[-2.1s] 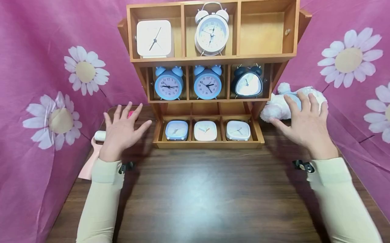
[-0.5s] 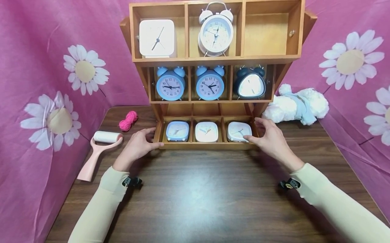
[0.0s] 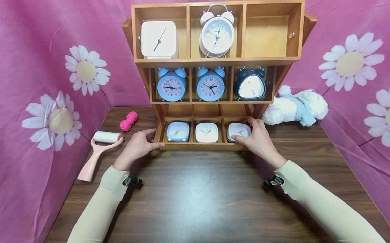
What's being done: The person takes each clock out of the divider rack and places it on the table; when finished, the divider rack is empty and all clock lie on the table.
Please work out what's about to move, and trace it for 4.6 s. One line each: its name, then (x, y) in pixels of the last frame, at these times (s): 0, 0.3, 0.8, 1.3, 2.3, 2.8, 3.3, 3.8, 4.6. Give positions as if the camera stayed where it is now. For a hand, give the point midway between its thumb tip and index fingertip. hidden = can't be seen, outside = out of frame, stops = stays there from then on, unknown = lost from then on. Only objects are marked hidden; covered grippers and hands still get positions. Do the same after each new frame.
small white rounded-square clock: (239, 132) (239, 132) (239, 132) (238, 132) (239, 128) (241, 126) (245, 127) (256, 129) (277, 132)
right hand: (247, 128) (245, 127) (244, 129) (242, 131) (245, 128) (246, 125) (251, 126) (261, 128) (284, 130)

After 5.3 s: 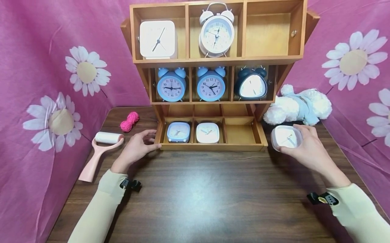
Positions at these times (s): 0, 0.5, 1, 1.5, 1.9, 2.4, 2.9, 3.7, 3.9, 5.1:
right hand: (293, 137) (292, 138) (289, 138) (289, 139) (289, 139) (289, 138) (290, 138) (288, 132) (284, 132) (254, 129)

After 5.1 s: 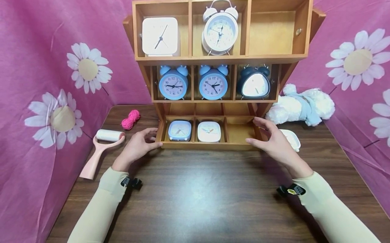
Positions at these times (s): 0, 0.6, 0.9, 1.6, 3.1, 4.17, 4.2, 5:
right hand: (256, 129) (240, 130) (228, 132) (214, 128) (210, 128) (212, 127) (212, 127) (217, 133)

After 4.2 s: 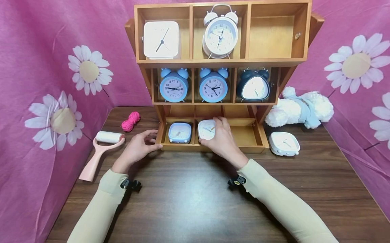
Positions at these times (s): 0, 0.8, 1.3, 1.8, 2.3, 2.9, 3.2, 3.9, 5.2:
small white rounded-square clock: (208, 130) (214, 136) (224, 137) (237, 138) (246, 139) (258, 139) (263, 139) (281, 139) (314, 137)
right hand: (212, 129) (217, 135) (227, 136) (241, 137) (251, 138) (263, 137) (269, 137) (287, 138) (321, 133)

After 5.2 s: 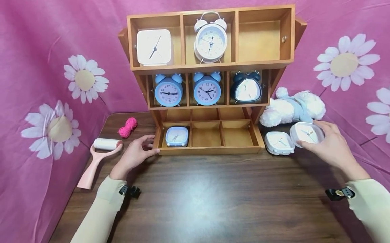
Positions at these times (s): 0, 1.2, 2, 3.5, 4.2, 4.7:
small white rounded-square clock: (307, 135) (309, 142) stops
right hand: (314, 131) (316, 139) (315, 138) (310, 136) (281, 143) (255, 148)

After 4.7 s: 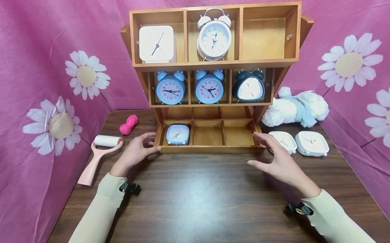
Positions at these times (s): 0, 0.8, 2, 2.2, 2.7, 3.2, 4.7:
right hand: (257, 148) (226, 150) (194, 139) (191, 138) (186, 133) (181, 132) (176, 131)

